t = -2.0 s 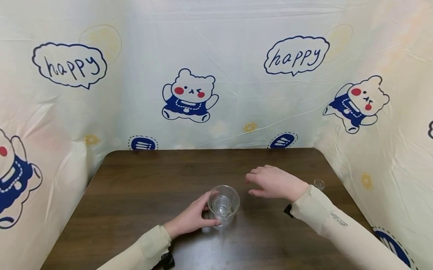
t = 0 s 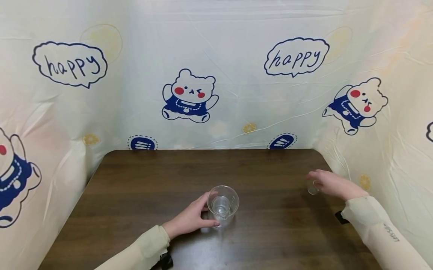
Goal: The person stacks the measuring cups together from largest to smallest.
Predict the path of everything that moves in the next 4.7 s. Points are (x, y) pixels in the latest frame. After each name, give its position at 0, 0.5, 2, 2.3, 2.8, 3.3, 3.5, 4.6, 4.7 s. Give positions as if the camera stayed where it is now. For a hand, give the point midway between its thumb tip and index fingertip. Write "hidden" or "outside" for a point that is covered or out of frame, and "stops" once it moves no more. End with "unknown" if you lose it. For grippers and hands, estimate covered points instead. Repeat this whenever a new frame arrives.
small clear measuring cup: (314, 187) (314, 187) (315, 187) (315, 189) (310, 190) (304, 192) (302, 192) (292, 192) (291, 192)
right hand: (305, 183) (313, 184) (312, 188) (313, 189) (307, 190) (302, 192) (299, 192) (289, 193) (288, 193)

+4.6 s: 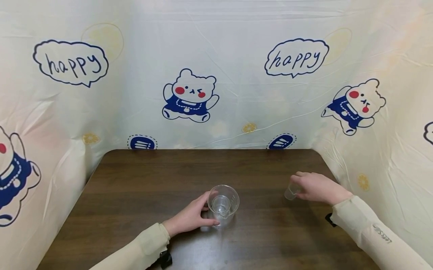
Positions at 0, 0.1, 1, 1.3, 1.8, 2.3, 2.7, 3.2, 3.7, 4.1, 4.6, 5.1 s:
small clear measuring cup: (292, 191) (291, 191) (278, 191) (273, 192) (264, 191) (254, 189) (245, 187) (235, 187) (229, 192) (225, 196) (222, 202) (222, 203)
right hand: (288, 192) (288, 193) (275, 191) (271, 191) (262, 190) (251, 188) (241, 187) (229, 191) (224, 193) (220, 197) (216, 199) (214, 202)

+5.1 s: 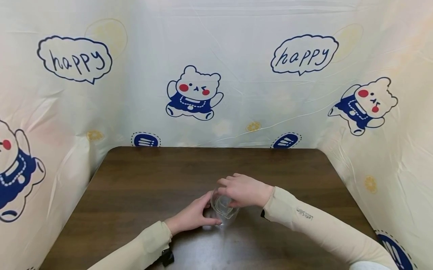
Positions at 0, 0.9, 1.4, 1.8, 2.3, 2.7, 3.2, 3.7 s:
right hand: (217, 201) (217, 202) (216, 199) (222, 196) (230, 192) (238, 193) (247, 189) (251, 188)

